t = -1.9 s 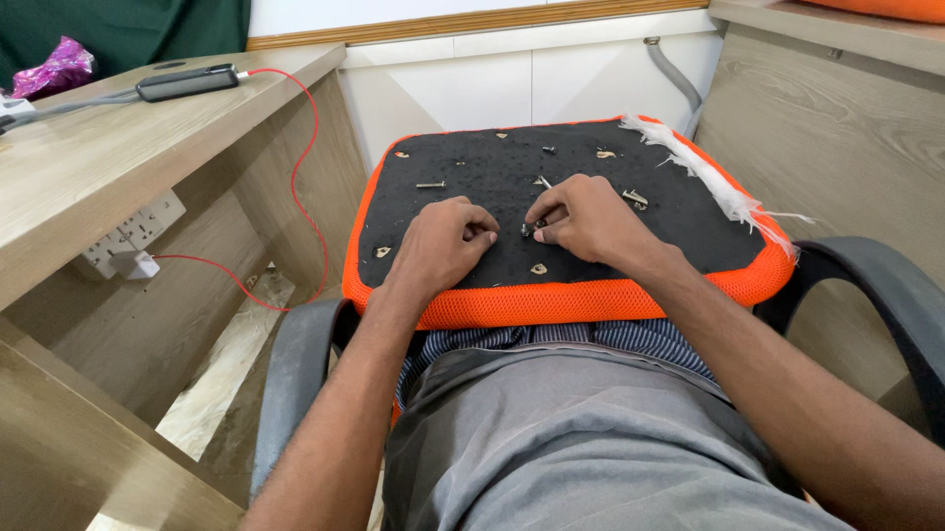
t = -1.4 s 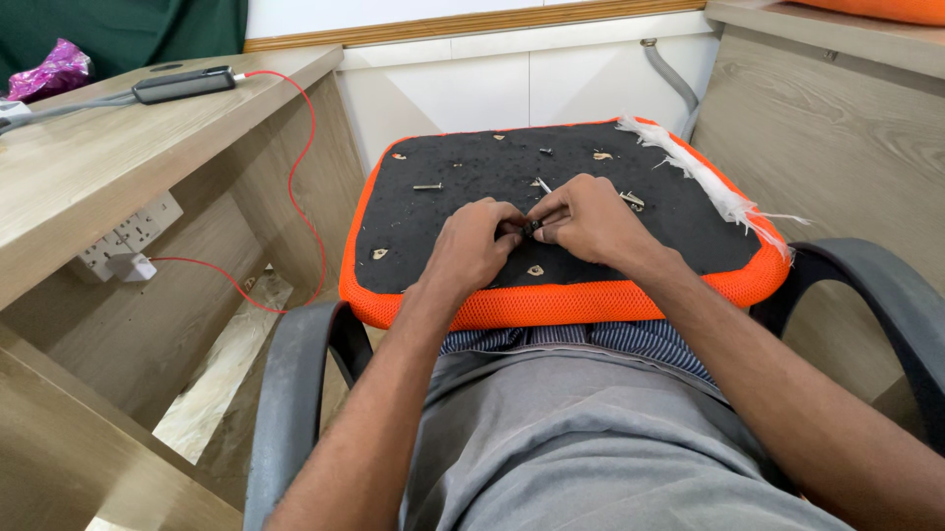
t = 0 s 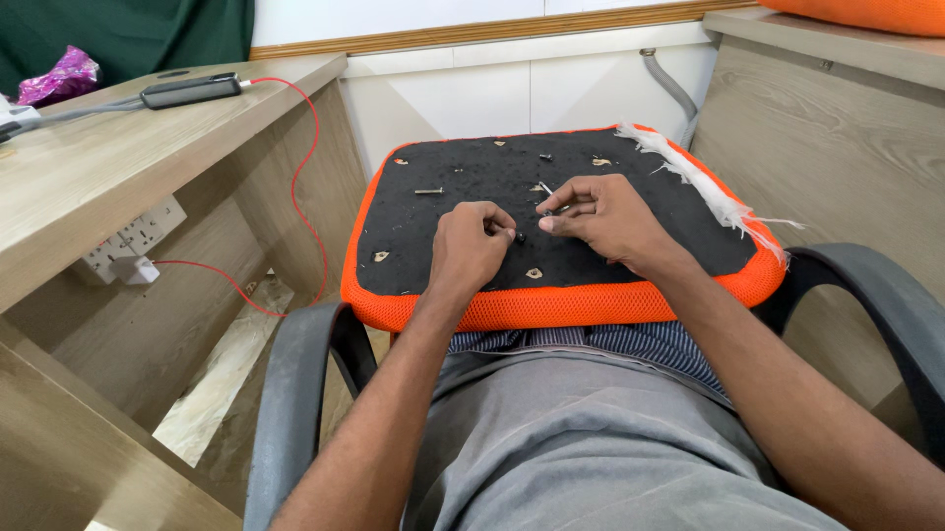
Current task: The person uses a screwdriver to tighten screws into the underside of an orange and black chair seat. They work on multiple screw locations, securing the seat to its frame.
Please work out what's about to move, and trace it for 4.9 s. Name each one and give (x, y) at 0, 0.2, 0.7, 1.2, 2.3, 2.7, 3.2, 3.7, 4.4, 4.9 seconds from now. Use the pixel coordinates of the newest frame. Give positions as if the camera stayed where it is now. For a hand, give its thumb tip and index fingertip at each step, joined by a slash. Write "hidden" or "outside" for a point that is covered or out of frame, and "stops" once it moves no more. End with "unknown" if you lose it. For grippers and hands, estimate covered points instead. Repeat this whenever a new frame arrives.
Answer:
red and black screwdriver: (546, 189) (546, 189) (546, 189) (559, 184) (557, 218) stops
small black screw: (518, 236) (520, 233) (525, 226) hidden (468, 214) stops
left hand: (508, 231)/(509, 227) (517, 239)/(518, 227) (525, 243)/(527, 216) (525, 224)/(524, 199) (457, 215)/(458, 204) (458, 219)/(457, 210) (459, 223)/(458, 214) (459, 222)/(460, 213) (459, 216)/(459, 214) (455, 210)/(457, 210)
right hand: (546, 227)/(547, 216) (543, 230)/(545, 216) (543, 234)/(540, 220) (531, 218)/(529, 226) (571, 234)/(556, 216) (568, 233)/(552, 211) (569, 232)/(552, 216) (570, 230)/(554, 214) (568, 229)/(551, 210) (561, 226)/(547, 205)

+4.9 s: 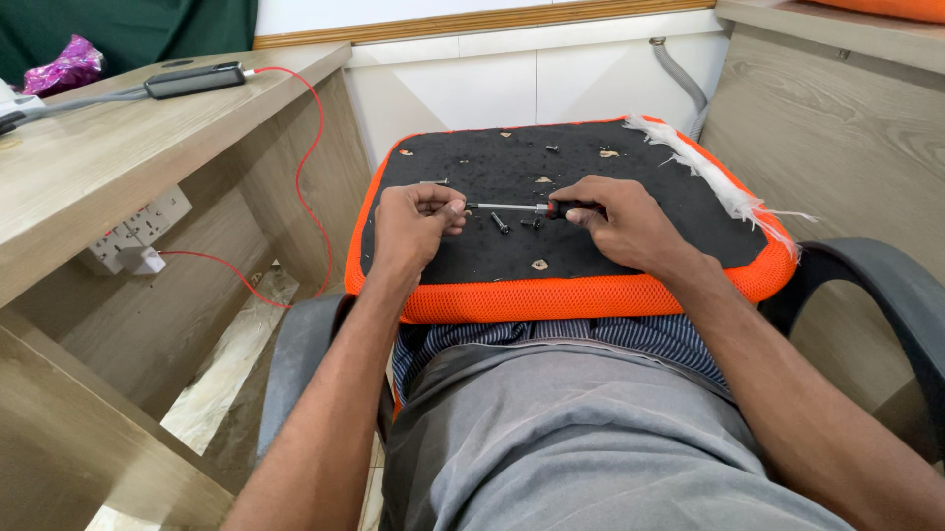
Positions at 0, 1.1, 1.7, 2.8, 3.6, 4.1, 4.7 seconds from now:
red and black screwdriver: (558, 208) (571, 217) (596, 176) (592, 176) (615, 145) (600, 138) (571, 140)
small black screw: (471, 207) hidden (531, 128) (537, 123) (558, 243) (539, 245) (541, 252)
left hand: (459, 202)/(461, 202) (487, 209)/(488, 192) (489, 210)/(486, 197) (543, 263)/(548, 241) (545, 256)/(541, 247) stops
right hand: (566, 219)/(552, 198) (575, 233)/(563, 210) (596, 188)/(594, 173) (596, 172)/(596, 170) (626, 88)/(623, 112) (595, 87)/(606, 97) (548, 107)/(563, 101)

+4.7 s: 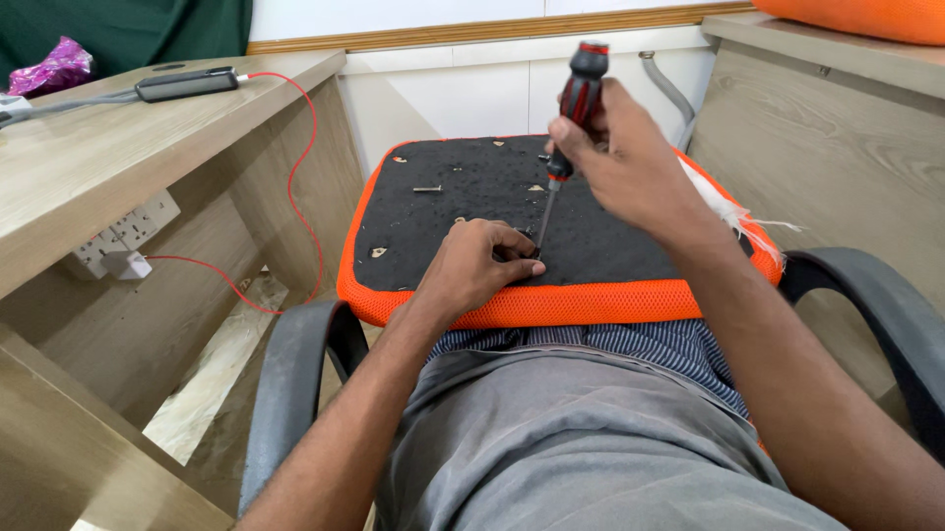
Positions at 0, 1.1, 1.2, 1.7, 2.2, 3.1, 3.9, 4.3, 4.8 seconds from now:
red and black screwdriver: (567, 148) (555, 144) stops
left hand: (542, 268)/(531, 249) (542, 251)/(533, 245) (542, 250)/(532, 244) (544, 244)/(538, 238) (544, 219)/(552, 229) (541, 221)/(546, 217) (539, 223)/(546, 217) (539, 223)/(546, 229) (548, 230)/(530, 235)
right hand: (544, 115)/(559, 109) (521, 168)/(535, 157) (528, 155)/(525, 146) (527, 154)/(545, 140) (550, 147)/(529, 134) (553, 146)/(530, 140) (557, 152)/(530, 148) (542, 158)/(531, 156) (537, 158)/(526, 153)

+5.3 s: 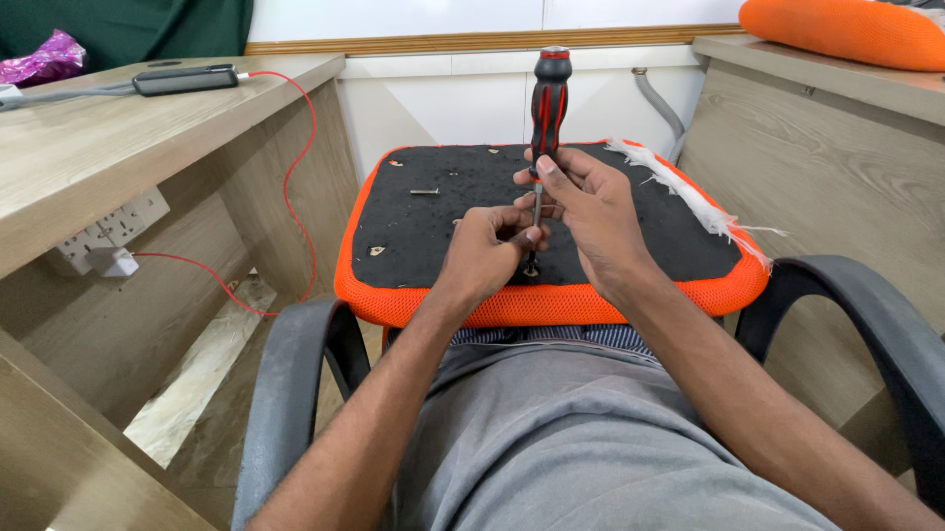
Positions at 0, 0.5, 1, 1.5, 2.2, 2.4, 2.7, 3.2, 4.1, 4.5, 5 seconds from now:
red and black screwdriver: (543, 148) (533, 152) (543, 150) (550, 151) (551, 152) (562, 151) (568, 149) (547, 152) (559, 157) (573, 155) (538, 157)
right hand: (545, 164)/(526, 162) (533, 169)/(527, 160) (544, 163)/(529, 161) (552, 167)/(527, 157) (548, 158)/(537, 144) (545, 159)/(562, 146) (551, 152)/(552, 137) (539, 165)/(555, 149) (542, 164)/(532, 145) (563, 147)/(554, 144) (548, 161)/(526, 152)

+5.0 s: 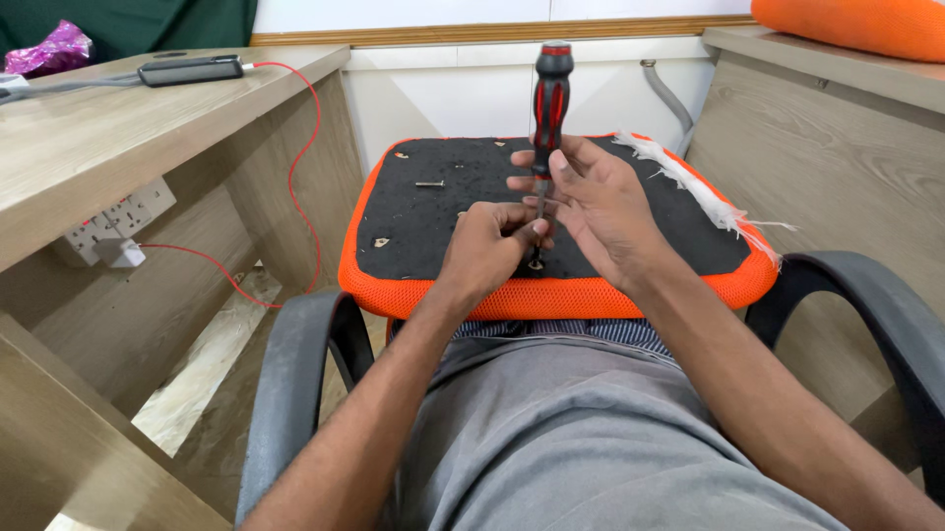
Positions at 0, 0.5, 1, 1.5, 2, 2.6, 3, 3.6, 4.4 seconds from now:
left hand: (549, 221)/(550, 232) (551, 227)/(558, 236) (545, 228)/(552, 232) (547, 226)/(552, 231) (541, 227)/(549, 226) (544, 231)/(550, 234) (546, 236)/(539, 223) (538, 236)/(543, 230) (540, 229)/(553, 231)
right hand: (556, 152)/(533, 143) (563, 154)/(541, 133) (548, 157)/(532, 147) (552, 155)/(525, 152) (555, 152)/(546, 140) (550, 162)/(541, 144) (547, 155)/(543, 159) (545, 157)/(538, 147) (555, 152)/(539, 146)

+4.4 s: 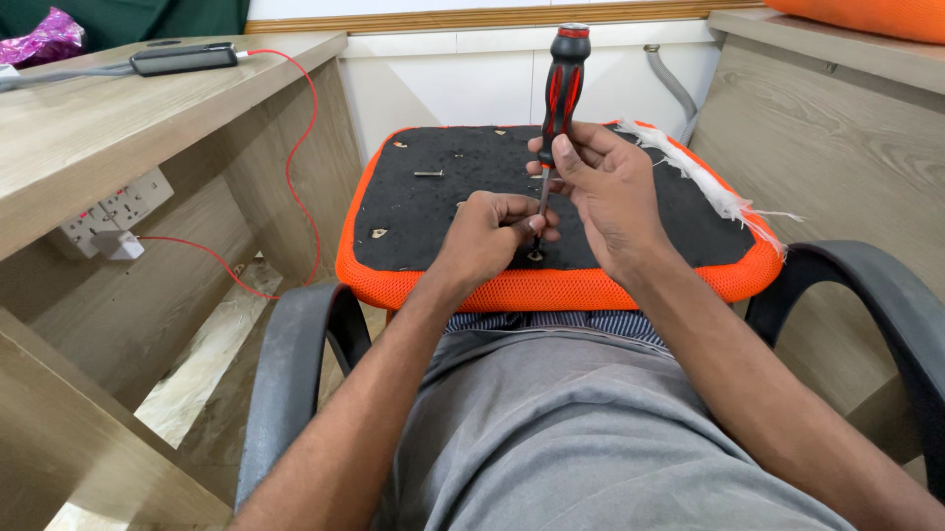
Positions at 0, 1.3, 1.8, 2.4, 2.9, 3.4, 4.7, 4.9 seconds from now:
red and black screwdriver: (554, 133) (569, 138) (565, 136) (569, 136) (591, 143) (573, 137) (573, 138) (562, 137)
right hand: (558, 136)/(541, 130) (575, 123)/(551, 113) (555, 132)/(555, 113) (553, 134)/(572, 119) (585, 119)/(558, 105) (560, 130)/(558, 122) (554, 145)/(579, 131) (571, 143)/(541, 126)

